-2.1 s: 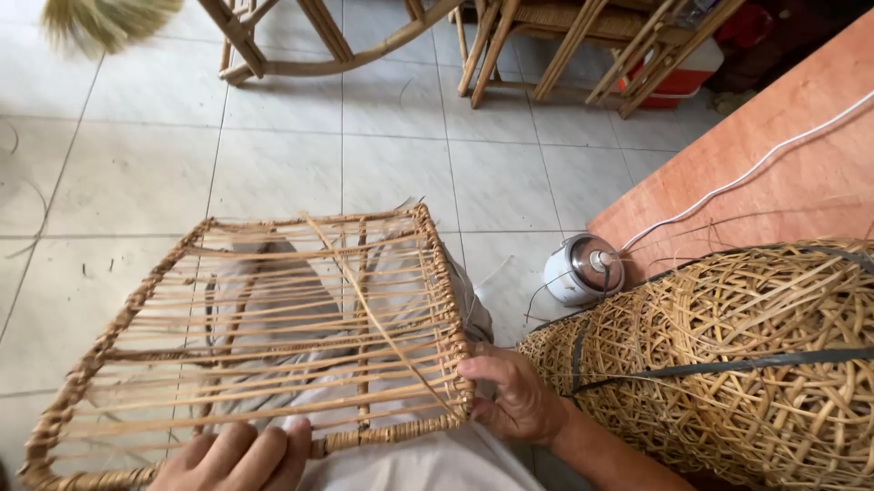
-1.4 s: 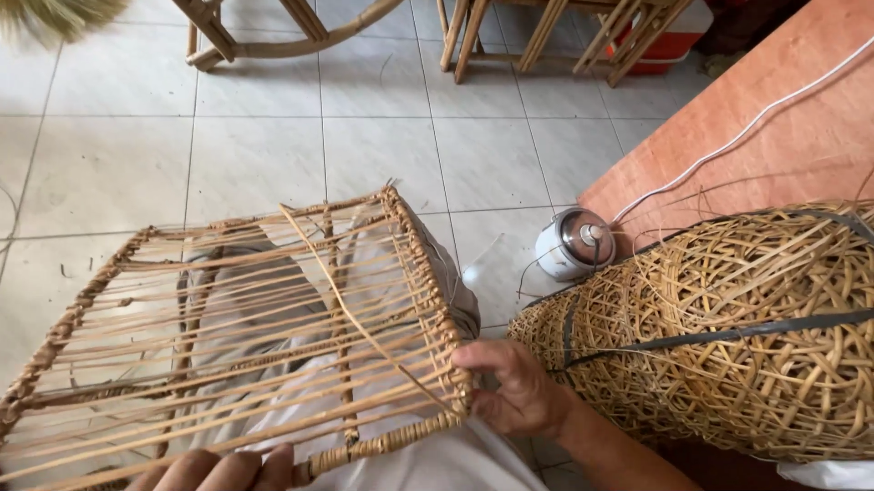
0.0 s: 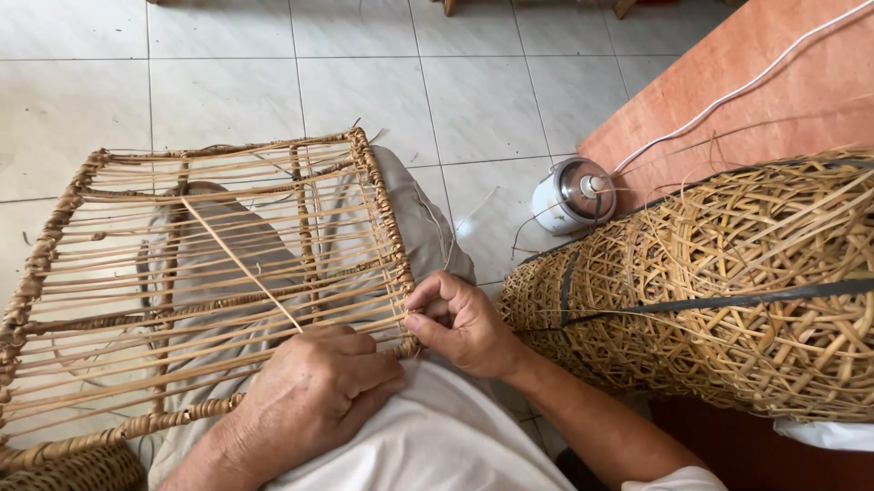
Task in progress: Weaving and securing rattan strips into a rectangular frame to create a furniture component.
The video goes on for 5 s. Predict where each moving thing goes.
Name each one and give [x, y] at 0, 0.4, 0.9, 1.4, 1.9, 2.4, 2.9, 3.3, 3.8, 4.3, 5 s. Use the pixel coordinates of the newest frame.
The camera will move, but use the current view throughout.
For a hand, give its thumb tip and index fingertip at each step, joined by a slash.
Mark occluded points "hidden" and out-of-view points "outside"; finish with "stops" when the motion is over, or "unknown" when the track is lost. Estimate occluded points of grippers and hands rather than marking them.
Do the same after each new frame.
rectangular rattan frame: [225, 284] [224, 282] [228, 289] [231, 283] [232, 280] [229, 270] [228, 269] [229, 271] [234, 267] stops
long thin rattan strip: [225, 245] [224, 256] [230, 267] [203, 270] [175, 252] [157, 253] [125, 289] [144, 270] [125, 280] [131, 260] [159, 244]
left hand: [393, 386]/[395, 385] [396, 418]/[378, 426] [391, 437]/[384, 438] [410, 396]/[408, 391] [383, 341]/[384, 330] [374, 326]/[375, 316] [368, 348]/[382, 328] [358, 355]/[375, 331] [382, 357]/[366, 339] [371, 344]/[367, 338] [364, 353]/[383, 325]
right hand: [413, 328]/[409, 311] [403, 338]/[405, 324] [415, 330]/[418, 297] [415, 327]/[399, 310] [417, 329]/[408, 311] [421, 341]/[406, 310] [412, 333]/[407, 303] [414, 336]/[403, 301] [412, 334]/[400, 297] [402, 336]/[389, 295] [387, 348]/[387, 293]

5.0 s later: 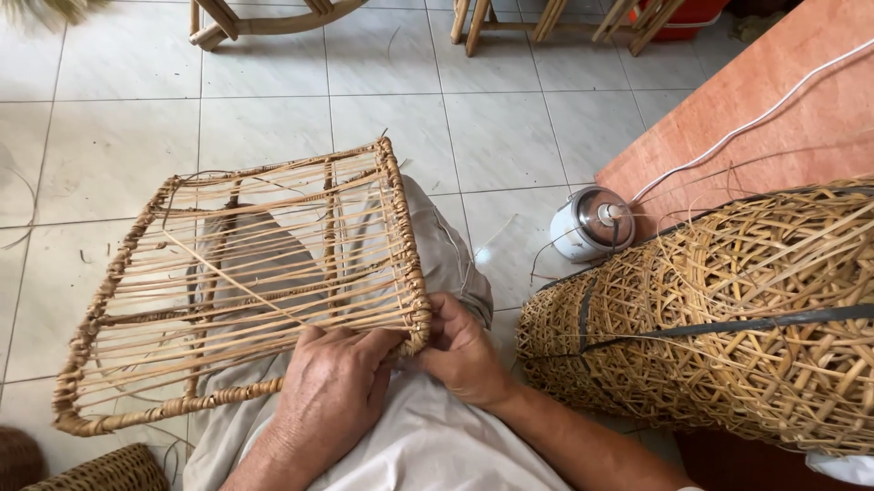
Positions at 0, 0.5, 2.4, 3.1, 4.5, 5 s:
rectangular rattan frame: [262, 281] [265, 279] [239, 307] [245, 308] stops
long thin rattan strip: [202, 262] [212, 272] [591, 429] [546, 403] [432, 353] [445, 329]
left hand: [382, 368]/[401, 341] [386, 363]/[402, 333] [399, 356]/[413, 331] [394, 344]/[406, 317] [413, 357]/[400, 370] [405, 337]/[391, 343]
right hand: [404, 364]/[405, 310] [417, 353]/[420, 322] outside [447, 338]/[434, 335] [446, 360]/[443, 369] [451, 407]/[434, 384]

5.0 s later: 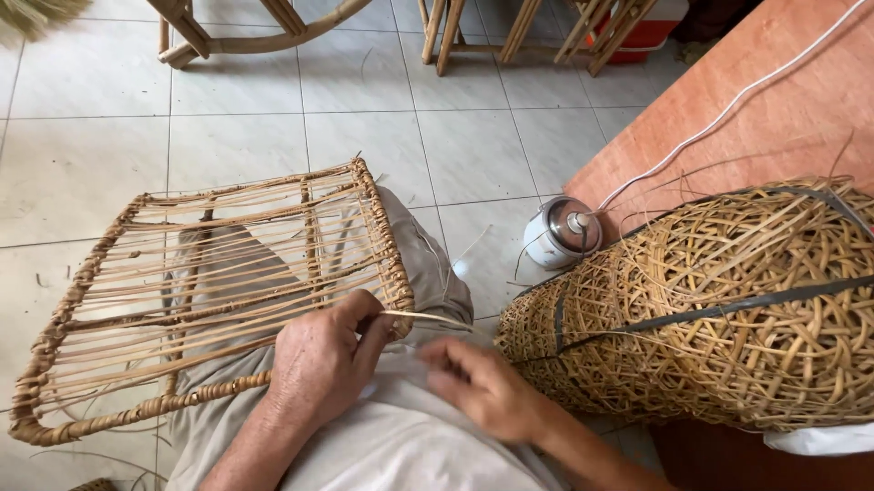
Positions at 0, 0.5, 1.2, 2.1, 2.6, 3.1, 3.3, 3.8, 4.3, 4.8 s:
rectangular rattan frame: [232, 297] [236, 286] [244, 272] [229, 282] [236, 282] [237, 284] [243, 281] [246, 272] [244, 278] [241, 280]
long thin rattan strip: [426, 316] [423, 316] [283, 300] [250, 239] [177, 268] [179, 303] [182, 307] [185, 308] [190, 324] [184, 319]
left hand: [388, 324]/[373, 332] [377, 327]/[364, 332] [272, 320]/[239, 305] [375, 354]/[376, 333] [372, 359]/[367, 349] [370, 363]/[382, 334] [370, 358]/[380, 332] [369, 349]/[372, 321] [361, 343]/[378, 314] [365, 344]/[373, 322]
right hand: [432, 390]/[416, 370] [401, 343]/[387, 326] [399, 337]/[399, 332] [395, 332]/[389, 328] [393, 339]/[382, 327] [390, 357]/[375, 330] [384, 349]/[370, 324] [379, 336]/[374, 320] [396, 343]/[386, 333] [391, 337]/[389, 336]

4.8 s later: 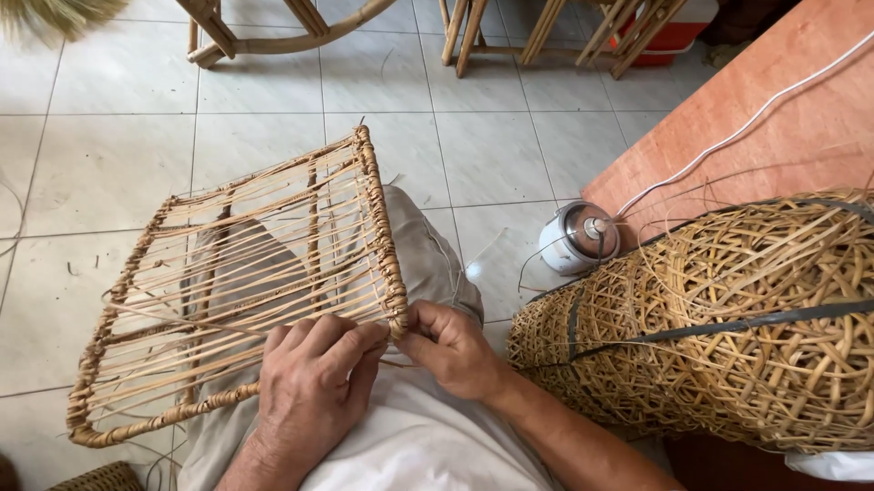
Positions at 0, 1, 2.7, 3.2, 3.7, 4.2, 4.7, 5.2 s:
long thin rattan strip: [198, 322] [186, 297] hidden hidden [410, 137] [418, 321] [395, 270] [343, 221]
left hand: [374, 349]/[382, 328] [386, 335]/[398, 314] [415, 367]/[407, 353] [411, 342]/[402, 352] [421, 342]/[403, 345] [418, 342]/[399, 339] [405, 347]/[413, 287] [410, 349]/[379, 317]
right hand: [400, 342]/[399, 342] [420, 336]/[420, 342] unknown

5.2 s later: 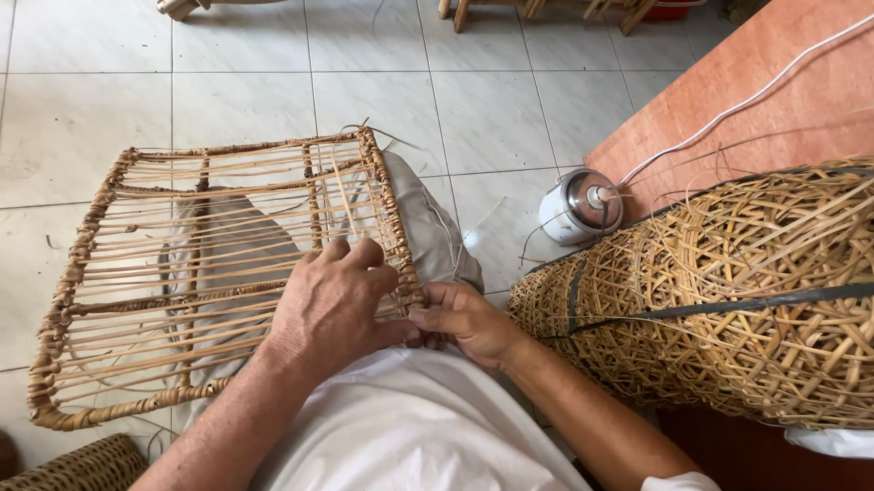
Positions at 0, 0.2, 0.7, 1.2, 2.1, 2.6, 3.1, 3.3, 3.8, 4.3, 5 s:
long thin rattan strip: [341, 191] [326, 198] [202, 326] [190, 323] [173, 333] [180, 334] [182, 335] [182, 340] [180, 344] [173, 346] [172, 343]
left hand: [411, 325]/[379, 291] [414, 327]/[372, 307] [398, 380]/[388, 388] [390, 349]/[387, 350] [410, 367]/[410, 372] [401, 383]/[413, 387] [408, 390]/[417, 394] [408, 389]/[414, 395] [401, 389]/[408, 393] [401, 395]/[411, 400] [401, 396]/[411, 401]
right hand: [412, 316]/[413, 314] [411, 318]/[414, 317] [413, 315]/[405, 314] [413, 316]/[405, 310] [412, 314]/[401, 307] [412, 315]/[406, 312] [407, 334]/[395, 304] [406, 332]/[392, 298] [412, 327]/[383, 279] [426, 338]/[393, 316] [420, 348]/[384, 320]

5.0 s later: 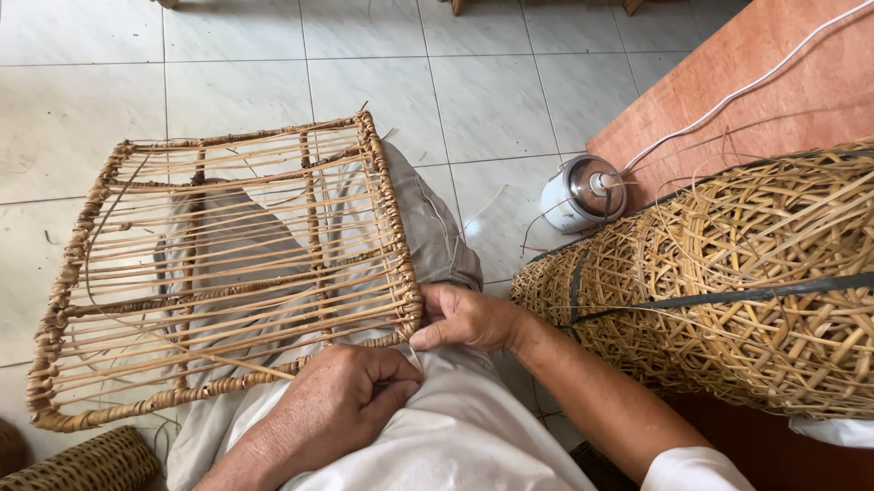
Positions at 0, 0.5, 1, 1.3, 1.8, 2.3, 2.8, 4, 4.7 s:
rectangular rattan frame: [235, 259] [234, 260] [238, 257] [237, 253] [230, 257] [219, 262] [215, 265] [229, 261] [235, 259]
long thin rattan strip: [167, 341] [143, 314] [130, 313] [237, 212] [251, 209] [259, 208] [256, 211] [264, 224] [302, 211]
left hand: [401, 392]/[411, 397] [372, 327]/[371, 327] [376, 321]/[362, 324] [375, 334]/[373, 312] [389, 307]/[376, 302] [396, 296]/[378, 292] [391, 300]/[373, 296] [388, 346]/[391, 316] [387, 348]/[395, 299]
right hand: [420, 343]/[384, 314] [419, 337]/[394, 322] [402, 335]/[393, 316] [408, 330]/[397, 310] [414, 333]/[400, 311] [420, 330]/[400, 309] [409, 324]/[398, 312] [425, 319]/[397, 302] [403, 332]/[387, 306]

